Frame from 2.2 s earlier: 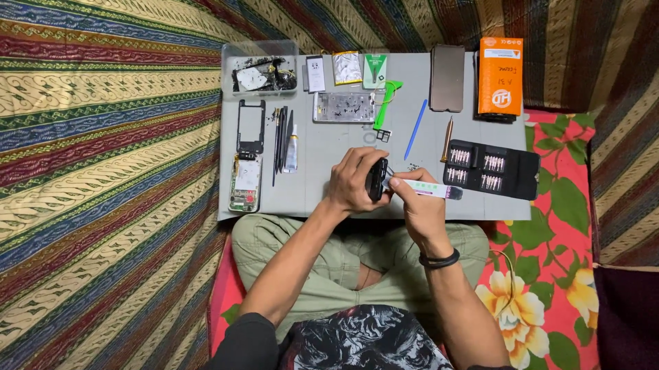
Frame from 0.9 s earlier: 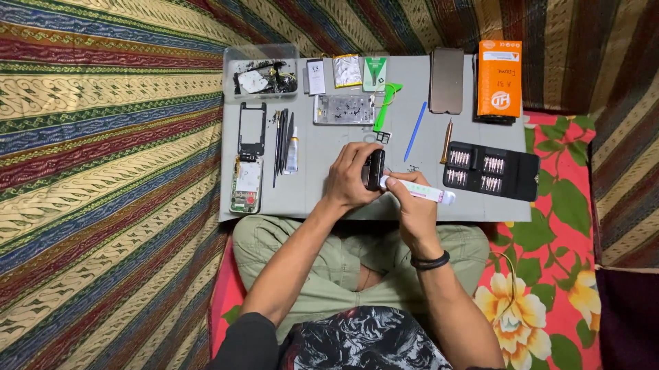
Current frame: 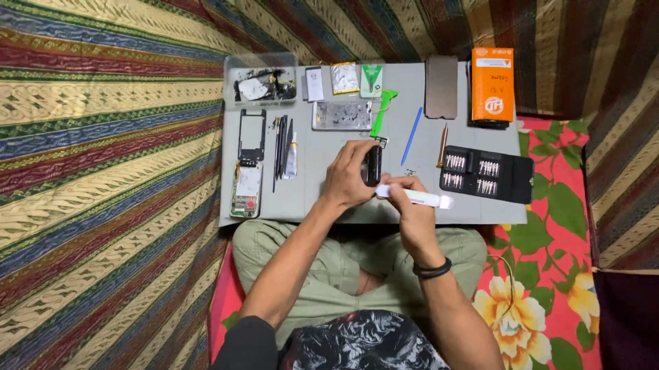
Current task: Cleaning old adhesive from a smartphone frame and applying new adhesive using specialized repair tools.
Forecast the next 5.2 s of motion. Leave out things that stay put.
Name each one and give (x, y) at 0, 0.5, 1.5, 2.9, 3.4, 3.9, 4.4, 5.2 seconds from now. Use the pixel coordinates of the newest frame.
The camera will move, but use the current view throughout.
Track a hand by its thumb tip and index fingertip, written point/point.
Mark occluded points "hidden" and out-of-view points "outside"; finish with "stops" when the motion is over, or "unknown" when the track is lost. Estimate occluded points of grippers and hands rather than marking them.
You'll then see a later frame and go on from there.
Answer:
black smartphone with open back: (373, 165) (370, 173) (368, 174) (360, 172) stops
white adhesive tube: (415, 196) (420, 181) (412, 172) (415, 189) (413, 194) (416, 185) (401, 196) (423, 193)
left hand: (387, 177)/(376, 143) (395, 197)/(377, 150) (388, 188)/(372, 149) (367, 183)/(365, 148) (371, 187)/(363, 153) (371, 194)/(362, 159) (371, 183)/(360, 146) (370, 188)/(363, 142)
right hand: (390, 185)/(387, 183) (388, 167)/(399, 154) (384, 159)/(392, 152) (384, 178)/(389, 177) (387, 178)/(392, 178) (386, 178)/(389, 175) (392, 178)/(387, 175) (407, 176)/(406, 168)

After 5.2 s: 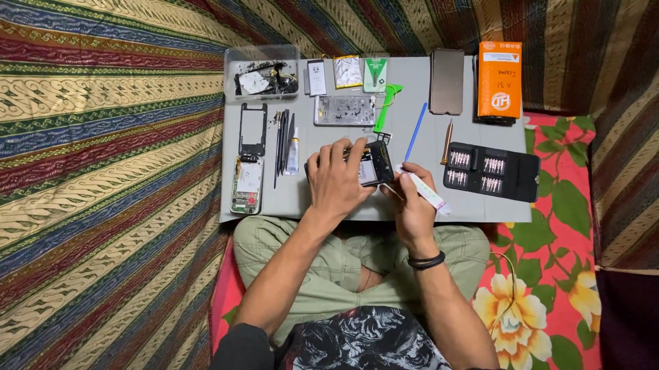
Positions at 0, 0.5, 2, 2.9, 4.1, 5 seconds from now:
black smartphone with open back: (360, 166) (356, 176) (362, 187) (373, 178) (374, 181) (380, 184)
white adhesive tube: (424, 190) (415, 199) (383, 193) (407, 200) (428, 195) (431, 211)
left hand: (371, 185)/(363, 138) (367, 153)/(365, 155) (362, 220)/(364, 166) (387, 202)/(369, 157) (388, 198)/(382, 156) (392, 197)/(380, 157)
right hand: (408, 173)/(407, 165) (394, 182)/(399, 170) (357, 217)/(378, 173) (383, 207)/(391, 180) (401, 177)/(412, 173) (400, 186)/(418, 182)

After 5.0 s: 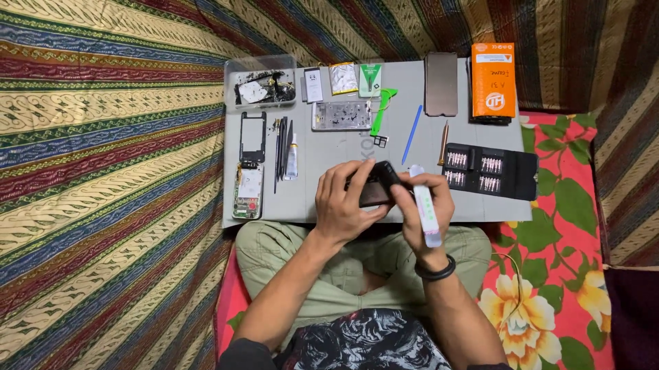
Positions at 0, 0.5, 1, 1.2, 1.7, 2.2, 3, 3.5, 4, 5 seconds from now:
black smartphone with open back: (375, 185) (381, 169) (340, 179) (346, 188) (350, 193) (355, 195) (352, 193) (344, 181) (348, 179) (344, 188)
white adhesive tube: (426, 210) (450, 197) (418, 216) (434, 208) (426, 201) (438, 188) hidden hidden hidden (477, 170)
gold precision screwdriver: (444, 144) (444, 144) (444, 144) (444, 144) (444, 144) (444, 144) (444, 144) (439, 141) (437, 136) (359, 162)
left hand: (388, 197)/(373, 158) (371, 192)/(338, 154) (322, 162)/(319, 155) (337, 166)/(331, 159) (348, 173)/(342, 166) (368, 187)/(350, 169) (352, 175)/(340, 167) (343, 167)/(322, 149) (334, 177)/(319, 158) (328, 199)/(337, 164)
right hand: (395, 186)/(413, 181) (434, 172)/(440, 171) (420, 202)/(405, 192) (419, 189)/(414, 175) (403, 187)/(408, 175) (429, 185)/(425, 162) (476, 174)/(478, 151) (431, 154)/(442, 145) (443, 146)/(436, 144) (356, 211)/(353, 162)

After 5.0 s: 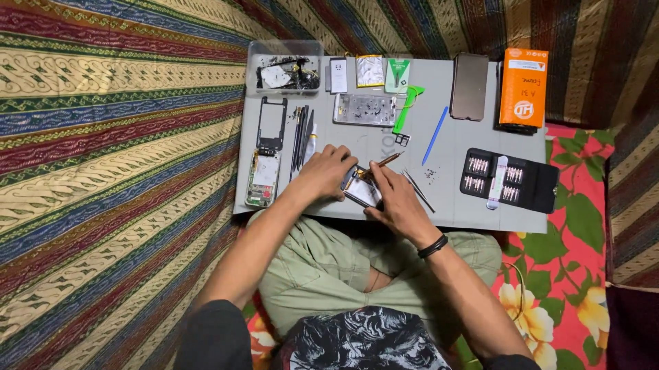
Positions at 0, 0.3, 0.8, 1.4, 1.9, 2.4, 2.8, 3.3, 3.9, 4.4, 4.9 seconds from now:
gold precision screwdriver: (384, 162) (381, 158) (374, 161) (362, 160) (347, 156) hidden hidden hidden hidden hidden hidden
left hand: (341, 197)/(354, 162) (341, 199)/(354, 159) (342, 198)/(347, 158) (344, 198)/(347, 161) (345, 198)/(346, 161) (343, 198)/(345, 158) (342, 194)/(341, 166) (343, 192)/(338, 171) (345, 199)/(341, 170) stops
right hand: (369, 211)/(372, 161) (371, 211)/(370, 160) (376, 162)/(369, 159) (366, 159)/(363, 161) (357, 160)/(356, 151) (363, 152)/(366, 150) (350, 155)/(353, 151) (349, 155)/(353, 146) (352, 162)/(351, 148) (349, 162)/(353, 152) (355, 157)/(357, 151)

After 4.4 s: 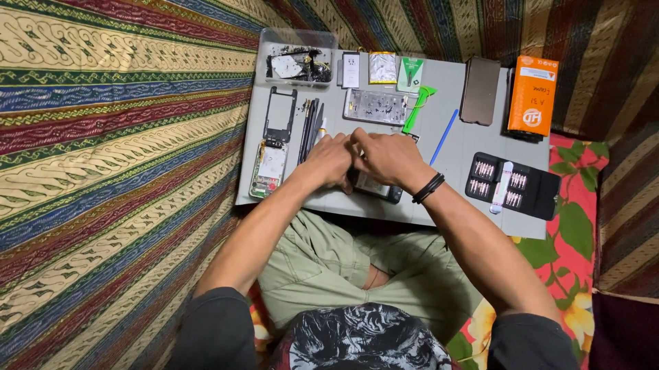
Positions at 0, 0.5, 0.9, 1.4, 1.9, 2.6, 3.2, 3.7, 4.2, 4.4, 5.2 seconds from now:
black smartphone with open back: (366, 181) (365, 181) (365, 181) (366, 181) (368, 180) (369, 176) (372, 179) (372, 178) (371, 177) (370, 177) (371, 165)
gold precision screwdriver: hidden hidden hidden hidden (408, 144) (396, 162) (395, 161) (394, 161) (392, 163) (391, 163) (403, 143)
left hand: (346, 190)/(350, 160) (348, 193)/(349, 160) (347, 193)/(347, 160) (349, 194)/(345, 164) (347, 192)/(353, 154) (354, 173)/(359, 155) (362, 166)/(370, 163) (354, 160)/(364, 159) (350, 159)/(359, 159) (351, 158)/(361, 158) (350, 147)/(356, 146)
right hand: (359, 156)/(363, 146) (365, 151)/(367, 146) (358, 158)/(366, 150) (370, 156)/(367, 149) (415, 155)/(406, 148) (386, 185)/(393, 172) (388, 184)/(394, 174) (387, 184)/(394, 174) (385, 185)/(392, 176) (385, 185)/(392, 176) (389, 164)/(396, 153)

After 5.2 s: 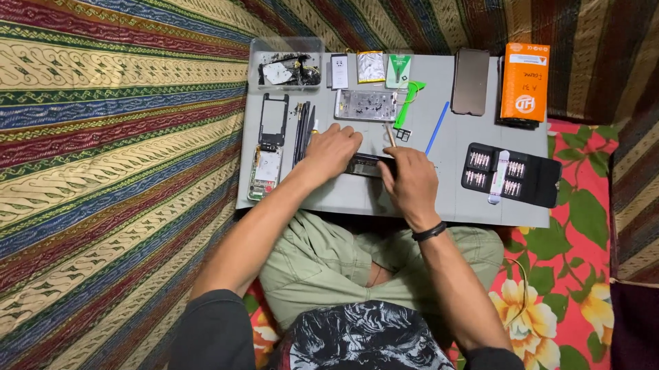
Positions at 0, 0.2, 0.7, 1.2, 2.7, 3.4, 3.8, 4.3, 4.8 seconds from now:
black smartphone with open back: (364, 164) (368, 162) (364, 150) (363, 140) stops
gold precision screwdriver: (392, 141) (377, 175) (372, 162) (357, 156) stops
left hand: (344, 149)/(349, 147) (343, 149)/(348, 143) (339, 144)/(342, 133) (337, 140)/(339, 127) (338, 139)/(341, 124) (337, 139)/(341, 125) (335, 137)/(340, 125) stops
right hand: (381, 162)/(387, 151) (371, 182)/(369, 176) (374, 180)/(376, 165) (361, 167)/(352, 163) (356, 165)/(346, 162) (356, 165)/(347, 162) (356, 163)/(356, 162) (361, 160)/(364, 152) (353, 155)/(358, 148)

